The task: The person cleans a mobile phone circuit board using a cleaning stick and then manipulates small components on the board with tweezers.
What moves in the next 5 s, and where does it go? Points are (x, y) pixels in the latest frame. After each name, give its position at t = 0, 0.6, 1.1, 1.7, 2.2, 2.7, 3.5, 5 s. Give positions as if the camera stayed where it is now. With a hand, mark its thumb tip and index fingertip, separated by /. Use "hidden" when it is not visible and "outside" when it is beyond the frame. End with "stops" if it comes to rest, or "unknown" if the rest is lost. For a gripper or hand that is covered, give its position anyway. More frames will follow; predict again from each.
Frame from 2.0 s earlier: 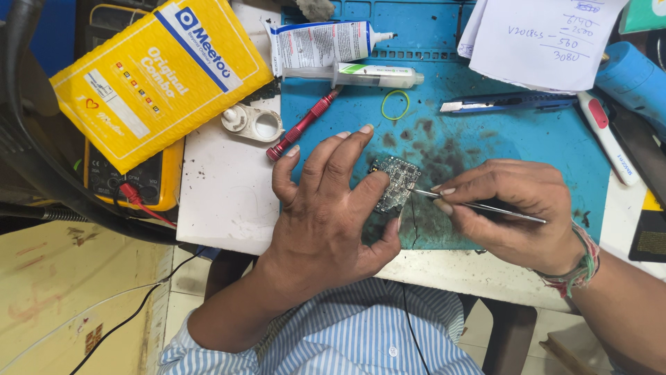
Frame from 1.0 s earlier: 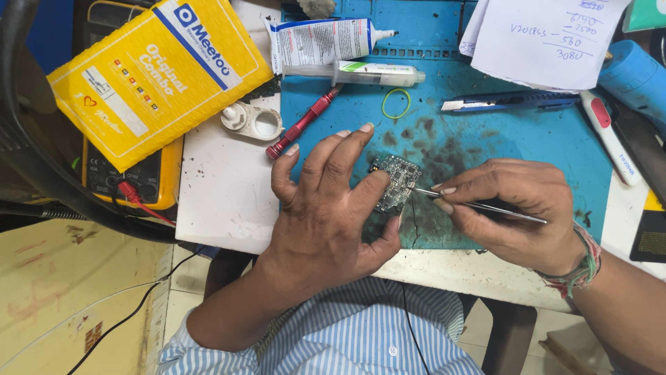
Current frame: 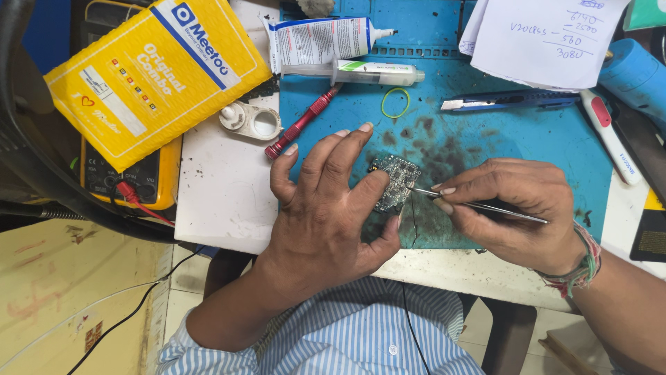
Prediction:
curved metal tweezers: (480, 205) (480, 205) (515, 190) (498, 137) (477, 110) stops
white and red toothbrush: (608, 132) (608, 132) (608, 132) (608, 132) (614, 118) (634, 123) (504, 192) (540, 159)
left hand: (395, 223)/(380, 183) (395, 223)/(380, 182) (399, 223)/(381, 182) (401, 224)/(387, 160) (400, 222)/(387, 159) (398, 222)/(385, 161) (398, 218)/(379, 157) (394, 222)/(393, 157)
right hand: (456, 210)/(454, 198) (456, 211)/(451, 198) (487, 182)/(495, 165) (510, 162)/(526, 135) (597, 120)/(594, 95) (585, 125)/(586, 117) (474, 204)/(444, 183) (498, 162)/(481, 141)

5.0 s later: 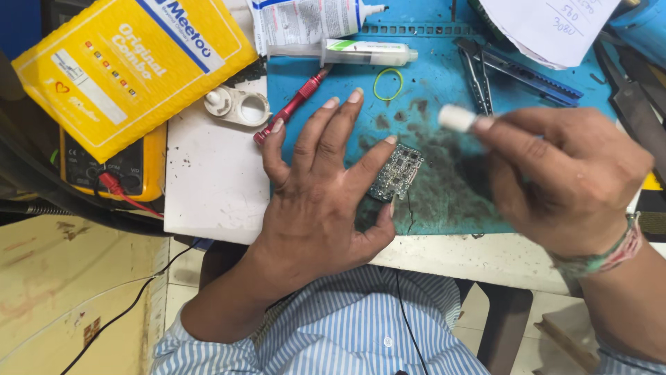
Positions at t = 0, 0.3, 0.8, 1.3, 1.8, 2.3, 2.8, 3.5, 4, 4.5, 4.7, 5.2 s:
small green circuit board: (396, 173) (394, 173) (391, 174) (392, 173) (384, 180) (389, 179) (393, 175) (395, 171) (393, 176) (390, 174) stops
white and red toothbrush: (541, 144) (516, 166) (505, 174) (498, 185) (491, 191) (505, 174) (508, 175) (500, 184) (501, 187) (508, 181) (516, 178) (513, 177)
left hand: (389, 213)/(387, 146) (397, 211)/(378, 150) (396, 211)/(378, 150) (395, 214)/(376, 152) (395, 212)/(375, 155) (387, 219)/(365, 156) (386, 221)/(370, 158) (387, 213)/(369, 156) (386, 212)/(368, 153) stops
right hand: (495, 149)/(477, 127) (467, 182)/(448, 168) (452, 189)/(433, 175) (452, 198)/(425, 182) (450, 196)/(429, 180) (464, 189)/(448, 177) (466, 192)/(434, 185) (463, 201)/(438, 187) (468, 193)/(437, 177) (469, 197)/(434, 176) (462, 189)/(441, 174) (465, 194)/(439, 176)

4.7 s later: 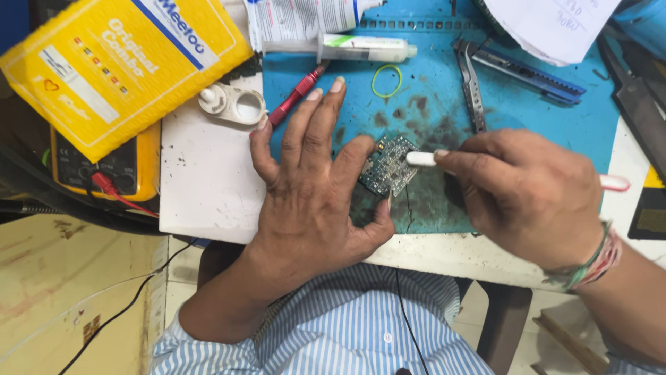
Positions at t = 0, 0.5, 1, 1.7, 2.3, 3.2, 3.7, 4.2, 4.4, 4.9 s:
white and red toothbrush: (517, 171) (514, 169) (503, 176) (491, 180) (516, 156) (499, 176) (510, 169) (508, 172) (527, 172) (515, 170)
right hand: (460, 181)/(439, 166) (464, 187)/(437, 169) (457, 188)/(432, 172) (444, 178)/(412, 162) (453, 170)/(429, 151) (462, 183)/(439, 166) (469, 182)/(442, 167) (471, 186)/(442, 168) (467, 189)/(435, 169) (451, 185)/(422, 168)

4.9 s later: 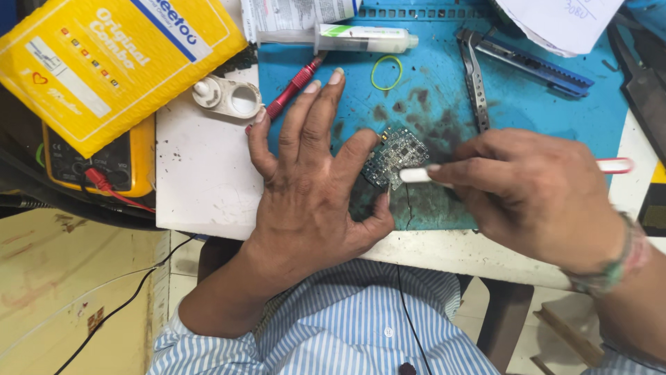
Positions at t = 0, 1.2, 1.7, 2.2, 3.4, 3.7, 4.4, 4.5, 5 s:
white and red toothbrush: (516, 170) (515, 169) (507, 182) (501, 178) (512, 174) (522, 175) (508, 181) (530, 164) (531, 153)
right hand: (451, 185)/(422, 168) (445, 183)/(440, 170) (425, 181)/(430, 168) (424, 180)/(431, 165) (437, 183)/(443, 170) (446, 185)/(452, 171) (438, 185)/(446, 174) (442, 173)/(453, 163) (460, 158)/(474, 146)

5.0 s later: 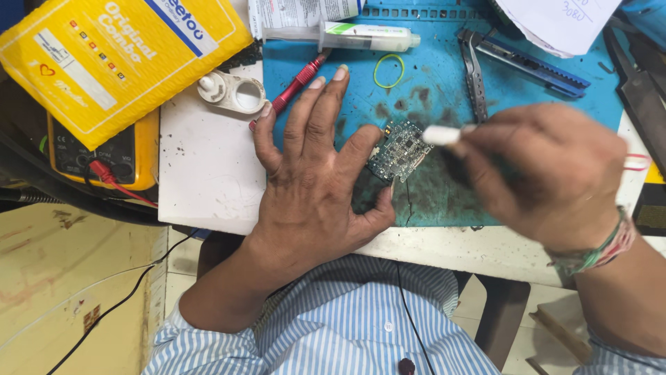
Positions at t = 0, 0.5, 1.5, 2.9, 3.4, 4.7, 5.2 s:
white and red toothbrush: (536, 149) (526, 160) (544, 153) (528, 158) (534, 152) (553, 134) (540, 121)
right hand: (464, 153)/(478, 142) (448, 155)/(451, 137) (449, 158)/(458, 145) (446, 170)/(454, 156) (448, 160)/(457, 146) (491, 130)/(500, 122) (467, 153)/(435, 135)

